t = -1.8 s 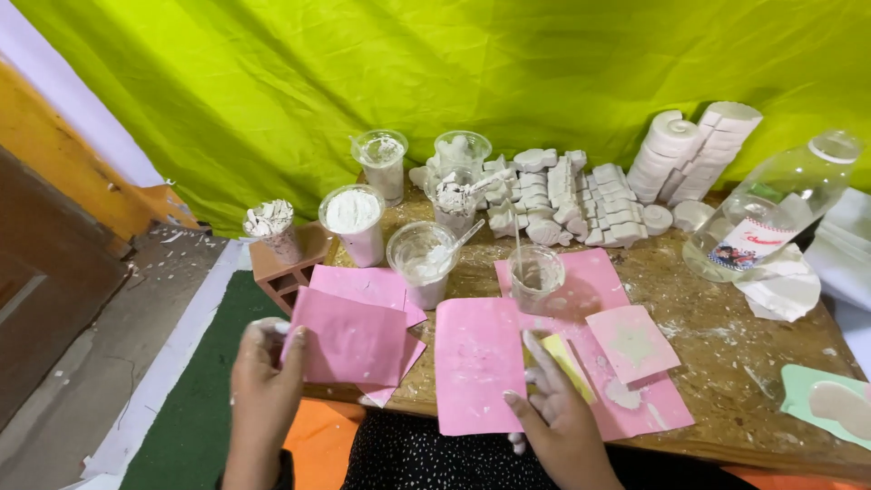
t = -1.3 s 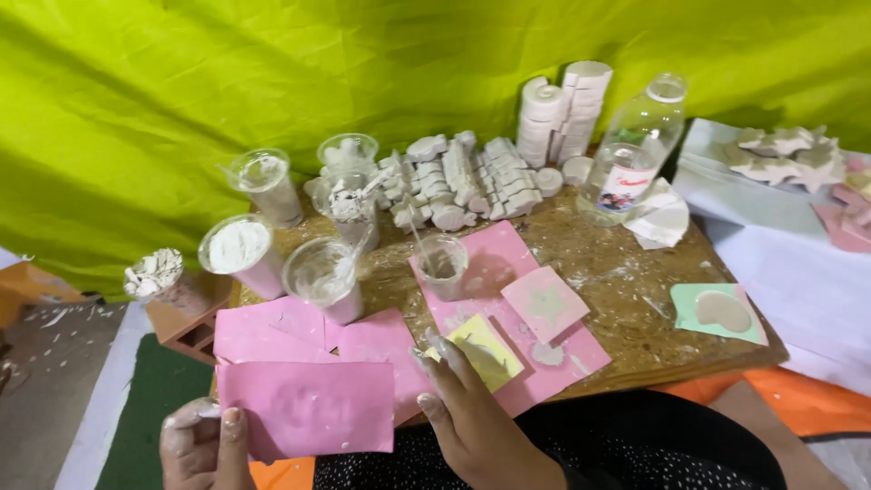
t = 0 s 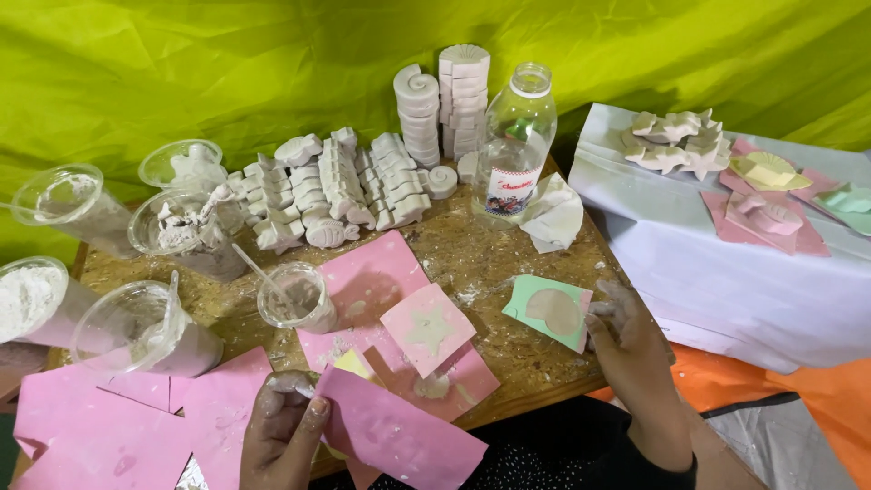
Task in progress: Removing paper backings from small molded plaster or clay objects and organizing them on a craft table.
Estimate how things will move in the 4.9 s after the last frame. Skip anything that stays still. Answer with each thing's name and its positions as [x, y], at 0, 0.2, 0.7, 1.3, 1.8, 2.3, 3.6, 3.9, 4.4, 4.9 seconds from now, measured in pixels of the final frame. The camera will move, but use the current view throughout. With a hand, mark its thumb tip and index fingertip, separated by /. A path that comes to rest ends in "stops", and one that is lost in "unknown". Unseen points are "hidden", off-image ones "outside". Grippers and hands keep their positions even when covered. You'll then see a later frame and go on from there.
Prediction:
darker pink sheet: [397, 430] [391, 433] [392, 435] [402, 430] [468, 403] [577, 315] [494, 402] [594, 319] [374, 480] [444, 405]
left hand: [321, 401]/[313, 395] [314, 402]/[306, 397] [317, 406]/[308, 398] [326, 403]/[316, 395] [383, 413]/[372, 395] unknown
right hand: [594, 318]/[596, 285] [579, 315]/[585, 282] [577, 309]/[589, 282] [594, 307]/[604, 287] [513, 401]/[499, 372] [607, 321]/[594, 305] [542, 411]/[529, 359] [593, 361]/[593, 322] [459, 447]/[439, 412] [497, 423]/[487, 382]

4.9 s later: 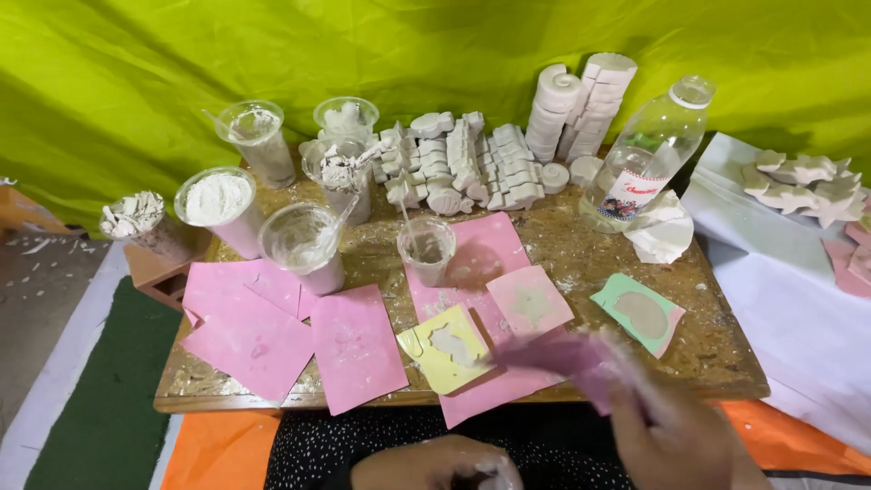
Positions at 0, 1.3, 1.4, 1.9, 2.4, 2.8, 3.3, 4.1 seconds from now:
darker pink sheet: [555, 362] [548, 325] [673, 287] [612, 302] [487, 340] [588, 309] [483, 342] [586, 334]
yellow seahorse mold: [446, 348] [436, 342] [433, 343] [428, 337] stops
white plaster seahorse: [452, 346] [438, 342] [435, 342] [432, 335] stops
left hand: outside [402, 329]/[406, 335] [398, 326]/[401, 334] [396, 321]/[396, 331] [401, 321]/[411, 311] [401, 322]/[409, 310] [400, 322]/[408, 317] [399, 322]/[404, 320]
right hand: [608, 386]/[600, 351] [597, 350]/[594, 318] [679, 320]/[695, 285] [627, 347]/[632, 313] [550, 387]/[533, 340] [621, 361]/[619, 321] [540, 369]/[529, 330] [648, 364]/[647, 315]

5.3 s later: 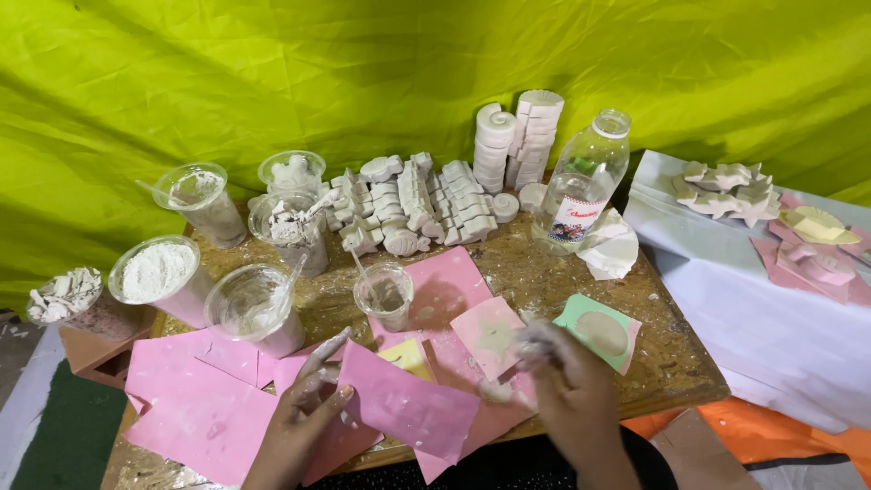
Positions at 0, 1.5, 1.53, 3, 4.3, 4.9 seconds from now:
darker pink sheet: [407, 400] [406, 408] [406, 408] [407, 412] [407, 406] [569, 328]
yellow seahorse mold: [406, 361] [406, 361] [406, 361] [406, 361] [406, 361] [400, 384]
pink mold with plaster starfish: [491, 335] [491, 335] [491, 335] [499, 337] [585, 310] [585, 310]
green mold with round plaster cast: [599, 332] [639, 319] stops
left hand: [350, 387]/[356, 393] [352, 390]/[363, 389] [352, 390]/[363, 390] [354, 390]/[367, 384] [352, 386]/[364, 369] [360, 385]/[358, 351]
right hand: [532, 358]/[526, 332] [689, 326]/[708, 301] [689, 327]/[708, 302] [534, 333]/[536, 303] [547, 346]/[544, 323] [574, 374]/[573, 345]

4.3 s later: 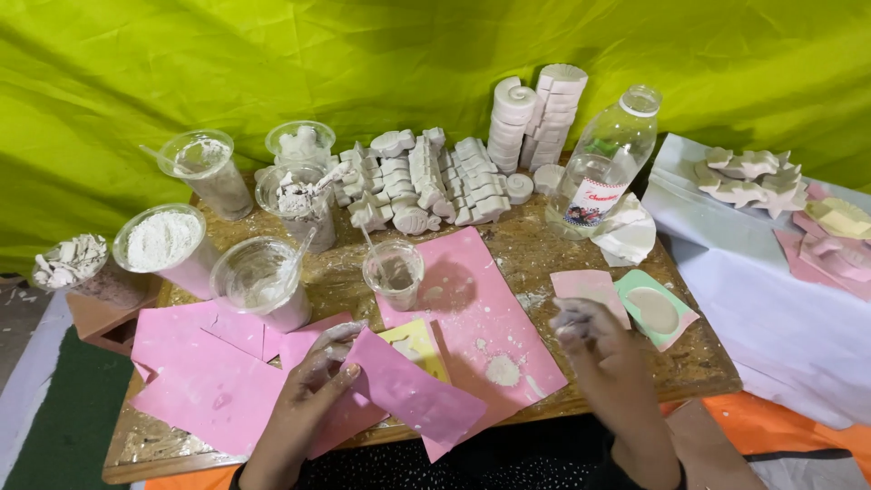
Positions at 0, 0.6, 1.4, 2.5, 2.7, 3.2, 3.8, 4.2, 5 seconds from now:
darker pink sheet: [411, 387] [580, 315] [501, 350] stops
yellow seahorse mold: [414, 350] [405, 364] [474, 369] [517, 286] [519, 288] [518, 286] [503, 268] [510, 270] [516, 283]
white plaster seahorse: [411, 351] [410, 363] [480, 369] [522, 288] [522, 290] [521, 289] [505, 269] [514, 273] [521, 284]
left hand: [357, 365]/[369, 349] [364, 364]/[362, 331] [444, 348]/[449, 312] [494, 287]/[468, 301] [494, 289]/[482, 294] [493, 286]/[490, 276] [480, 276]/[482, 261] [495, 290]/[500, 271] [503, 295]/[504, 267]
right hand: [557, 333]/[554, 308] [584, 361]/[585, 332] [554, 330]/[547, 313] [547, 283]/[551, 301] [546, 285]/[549, 297] [548, 289]/[549, 284] [537, 290]/[532, 283] [544, 289]/[544, 289] [551, 281]/[540, 279]

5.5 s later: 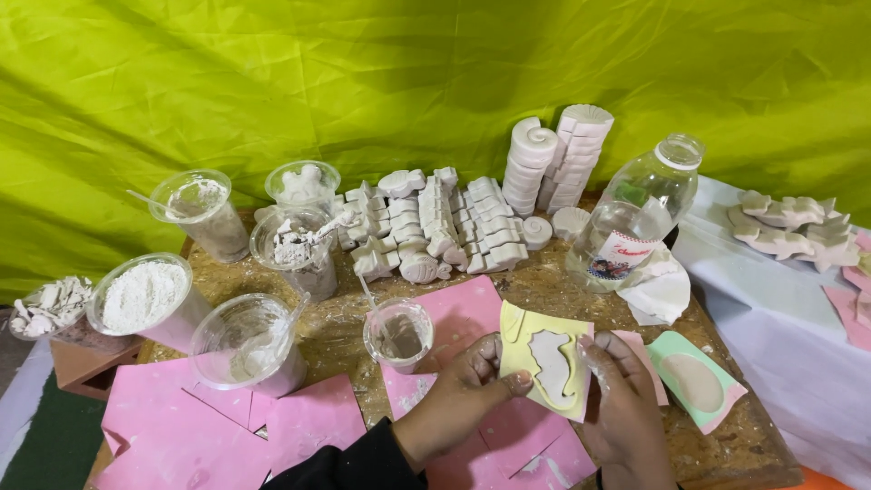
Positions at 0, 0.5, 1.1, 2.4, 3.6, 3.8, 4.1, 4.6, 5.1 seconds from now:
yellow seahorse mold: [546, 359] [543, 360] [539, 347] [479, 337] [503, 329] [508, 330] [521, 328] [529, 339] [527, 334]
white plaster seahorse: [551, 365] [553, 364] [550, 347] hidden [497, 348] [504, 349] hidden hidden hidden
left hand: [527, 378]/[530, 351] [527, 378]/[533, 347] [521, 362]/[528, 343] [442, 307]/[528, 327] [507, 346]/[519, 334] [510, 352]/[523, 339] [514, 355]/[521, 324] [525, 370]/[513, 317] [529, 373]/[512, 328]
right hand: [581, 344]/[581, 354] [578, 342]/[572, 334] [574, 328]/[541, 320] [496, 383]/[501, 369] [537, 366]/[547, 353] [542, 363]/[551, 349] [564, 361]/[566, 336] [568, 353]/[578, 329] [543, 382]/[557, 373]

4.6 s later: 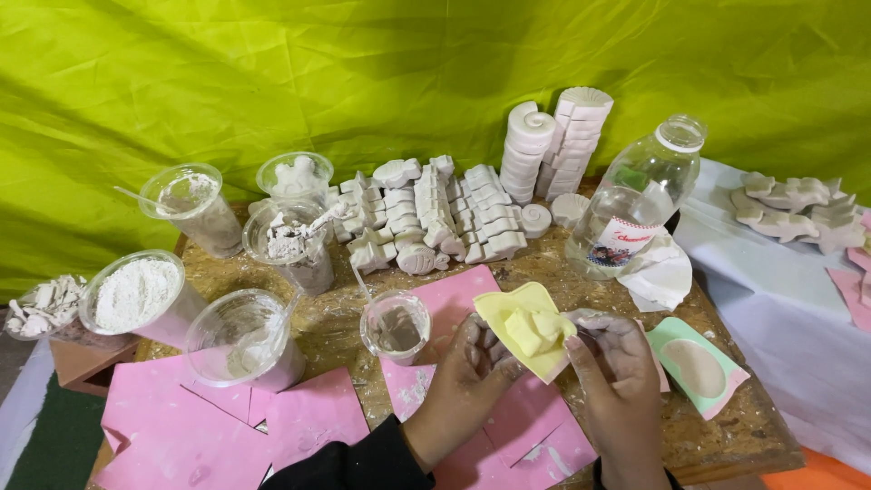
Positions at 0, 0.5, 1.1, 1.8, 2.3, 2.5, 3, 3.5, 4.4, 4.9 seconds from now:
yellow seahorse mold: [527, 329] [524, 325] [535, 328] [533, 333] [569, 333] [576, 334] [582, 335] [590, 340] [523, 349] [523, 349]
white plaster seahorse: hidden hidden [521, 354] [520, 355] [538, 375] [532, 369] [529, 363] [519, 357] [540, 403] [492, 324]
left hand: [524, 360]/[511, 307] [528, 363]/[511, 318] [540, 374]/[519, 345] [536, 374]/[516, 339] [548, 398]/[536, 350] [546, 394]/[529, 341] [545, 396]/[525, 345] [530, 389]/[507, 344] [503, 395]/[552, 358] [477, 315]/[511, 304]
right hand: [568, 342]/[577, 318] [542, 372]/[557, 363] [565, 359]/[587, 369] [557, 362]/[591, 349] [588, 346]/[605, 360] [602, 344]/[620, 352] [618, 340]/[627, 355] [624, 349]/[656, 359] [555, 336]/[552, 321] [545, 348]/[548, 318]

